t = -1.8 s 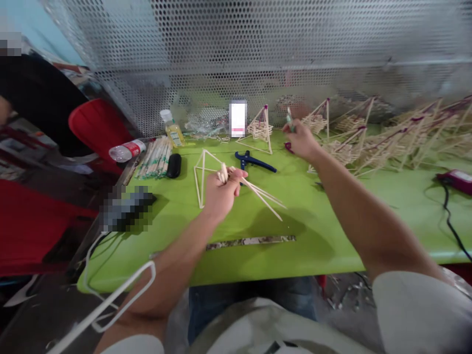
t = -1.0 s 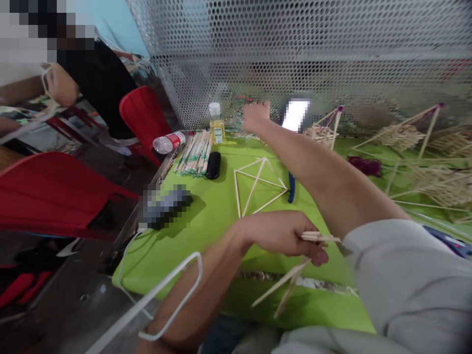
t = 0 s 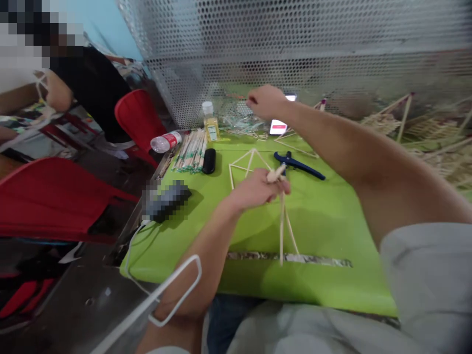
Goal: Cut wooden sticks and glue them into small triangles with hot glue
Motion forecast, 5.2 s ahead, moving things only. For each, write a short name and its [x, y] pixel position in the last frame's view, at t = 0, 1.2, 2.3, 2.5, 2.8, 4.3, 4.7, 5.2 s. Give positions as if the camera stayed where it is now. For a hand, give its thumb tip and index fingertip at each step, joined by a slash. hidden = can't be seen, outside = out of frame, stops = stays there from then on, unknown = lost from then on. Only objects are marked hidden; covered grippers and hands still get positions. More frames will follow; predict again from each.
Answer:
blue pipe cutter: [292, 162] [292, 162] [292, 162] [292, 162] [292, 162] [295, 160] [327, 154] [384, 180]
bundle of short wooden sticks: [276, 174] [302, 197] [301, 196] [299, 194] [303, 198] [295, 187] [295, 187] [290, 181]
bunch of long wooden sticks: [286, 226] [361, 186] [347, 169] [321, 196] [348, 213] stops
single long wooden stick: hidden [334, 178] [315, 177] [313, 178] [323, 179] [304, 166] [305, 167] [301, 160]
left hand: [291, 185]/[286, 195] [311, 200]/[314, 203] [313, 200]/[315, 203] [308, 200]/[315, 202] [317, 205]/[319, 206] [306, 191]/[311, 192] [307, 192]/[310, 192] [303, 185]/[303, 190]
right hand: [246, 107]/[252, 111] [330, 192]/[320, 196] [325, 185]/[322, 195] [318, 199]/[315, 197] [321, 197]/[316, 199] [283, 172]/[295, 169] [307, 166]/[313, 164] [349, 186]/[356, 180]

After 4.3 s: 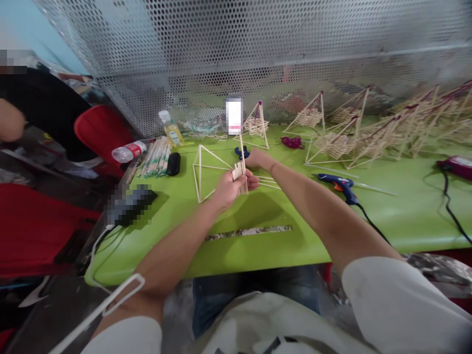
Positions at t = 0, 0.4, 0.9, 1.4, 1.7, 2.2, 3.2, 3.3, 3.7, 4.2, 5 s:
blue pipe cutter: [243, 152] [261, 143] [278, 154] [282, 170] [289, 159] [248, 183] [266, 169] [266, 170] stops
bundle of short wooden sticks: [238, 173] [238, 173] [232, 168] [239, 174] [236, 174] [212, 161] [244, 176] [244, 177] [246, 178] stops
single long wooden stick: [242, 155] [241, 155] [237, 151] [247, 153] [243, 154] [206, 136] [254, 152] [255, 153] [260, 154] [264, 156] [271, 156]
left hand: [247, 175]/[250, 175] [247, 175]/[249, 175] [242, 170]/[243, 174] [250, 176]/[249, 182] [246, 174]/[247, 179] [224, 158]/[223, 161] [252, 177]/[254, 182] [251, 179]/[254, 183] [254, 180]/[257, 183] stops
right hand: [238, 165]/[248, 161] [253, 156]/[257, 154] [269, 164]/[276, 159] [263, 175]/[257, 179] [269, 167]/[270, 172] [242, 200]/[243, 192] [268, 176]/[267, 167] stops

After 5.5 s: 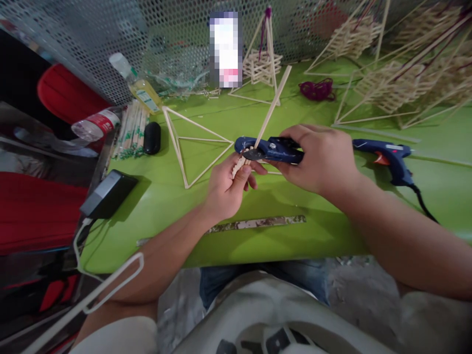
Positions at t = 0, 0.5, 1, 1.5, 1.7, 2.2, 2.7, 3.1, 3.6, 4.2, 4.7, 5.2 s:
blue pipe cutter: [269, 149] [270, 147] [269, 147] [269, 146] [271, 146] [271, 147] [270, 147] [267, 146] [261, 153] [249, 159] [251, 154] [291, 116]
bundle of short wooden sticks: [239, 166] [241, 163] [241, 161] [241, 160] [241, 160] [240, 160] [242, 159] [236, 157] [220, 154] [215, 152] [214, 150] [218, 156]
single long wooden stick: [268, 115] [265, 116] [262, 118] [261, 117] [262, 117] [264, 119] [265, 117] [262, 126] [255, 136] [240, 129] [236, 127] [239, 131]
left hand: [255, 166]/[260, 168] [257, 166]/[261, 160] [261, 164]/[262, 160] [261, 163]/[262, 162] [261, 164]/[262, 161] [256, 163]/[260, 159] [257, 163]/[261, 159] [247, 156]/[252, 157] [245, 153]/[246, 152] [239, 142]/[241, 150] [237, 138]/[240, 148] [235, 146]/[237, 157]
right hand: [275, 159]/[278, 141] [274, 158]/[279, 143] [274, 156]/[280, 143] [270, 156]/[278, 139] [270, 155]/[279, 141] [272, 157]/[281, 143] [271, 155]/[284, 145] [271, 152]/[279, 150] [267, 159]/[272, 154] [256, 164]/[265, 163] [254, 159]/[269, 157] [279, 134]/[286, 133]

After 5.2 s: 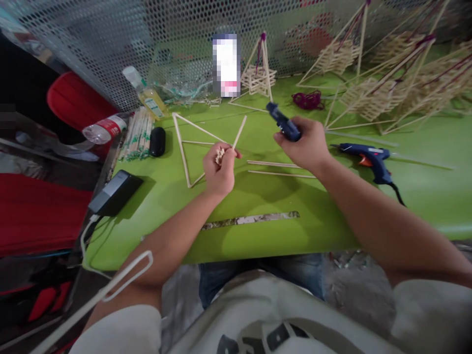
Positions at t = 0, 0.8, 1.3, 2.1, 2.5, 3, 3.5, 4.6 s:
blue pipe cutter: [284, 122] [303, 121] [257, 191] [274, 142] [275, 137] stops
bundle of short wooden sticks: [221, 155] [239, 162] [239, 171] [235, 160] [238, 163] [248, 173] [250, 173] hidden
single long wooden stick: [239, 134] [267, 143] hidden hidden hidden hidden hidden hidden
short wooden stick: hidden hidden hidden hidden hidden hidden [264, 155] [268, 197]
short wooden stick: hidden hidden hidden hidden hidden hidden [266, 155] [273, 197]
short wooden stick: hidden hidden hidden hidden hidden hidden [265, 157] [272, 199]
left hand: [236, 147]/[237, 157] [261, 165]/[247, 170] [251, 151]/[250, 169] [255, 155]/[252, 166] [262, 160]/[260, 171] [266, 178]/[260, 182] [270, 176]/[265, 181] [255, 132]/[252, 134]
right hand: [275, 138]/[280, 137] [268, 143]/[269, 140] [252, 173]/[242, 177] [278, 146]/[270, 130] [267, 144]/[281, 129] [255, 169]/[246, 169] [281, 135]/[281, 136] [266, 178]/[268, 183]

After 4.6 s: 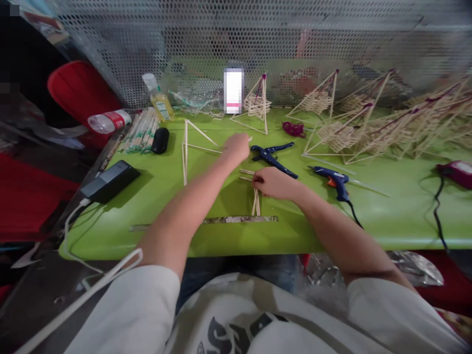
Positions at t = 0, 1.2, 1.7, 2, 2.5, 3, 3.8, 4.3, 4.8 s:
short wooden stick: [254, 202] [257, 202] [243, 200] [238, 198] [236, 182] [227, 179] [231, 181] [224, 188] [230, 182]
short wooden stick: [258, 202] [259, 202] [246, 200] [246, 199] [236, 197] [245, 193] [237, 180] [240, 176] [243, 182]
short wooden stick: [257, 204] [259, 203] [245, 202] [245, 199] [234, 197] [243, 193] [238, 196] [234, 199] [238, 197]
right hand: [254, 185]/[255, 190] [254, 184]/[255, 187] [246, 182]/[243, 185] [247, 180]/[243, 186] [240, 178]/[237, 177] [235, 178]/[234, 179] [241, 175]/[237, 178] [237, 201]/[237, 191] [253, 195]/[251, 199]

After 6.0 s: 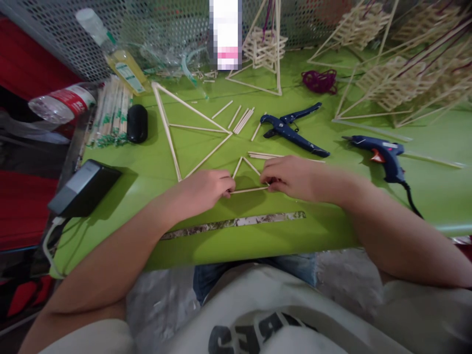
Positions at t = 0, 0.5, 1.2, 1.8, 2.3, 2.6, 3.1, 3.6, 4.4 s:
blue hot glue gun: [383, 153] [383, 153] [383, 153] [379, 148] [437, 93] [296, 119] [297, 132] [274, 146] [270, 149]
bunch of long wooden sticks: [271, 157] [271, 157] [271, 157] [271, 157] [271, 157] [271, 149] [284, 142] [299, 133] [299, 133]
left hand: [225, 191]/[228, 197] [222, 189]/[231, 190] [237, 199]/[229, 187] [238, 204]/[233, 184] [229, 198]/[231, 189] [230, 199]/[232, 190] [230, 197]/[232, 190] [225, 191]/[232, 192] [222, 188]/[232, 189]
right hand: [270, 183]/[265, 189] [297, 163]/[288, 160] [302, 132]/[305, 138] [372, 154]/[400, 168] [398, 123]/[388, 139] [279, 136]/[294, 140] [272, 158]/[282, 149] [259, 165]/[265, 157] [259, 168]/[264, 157]

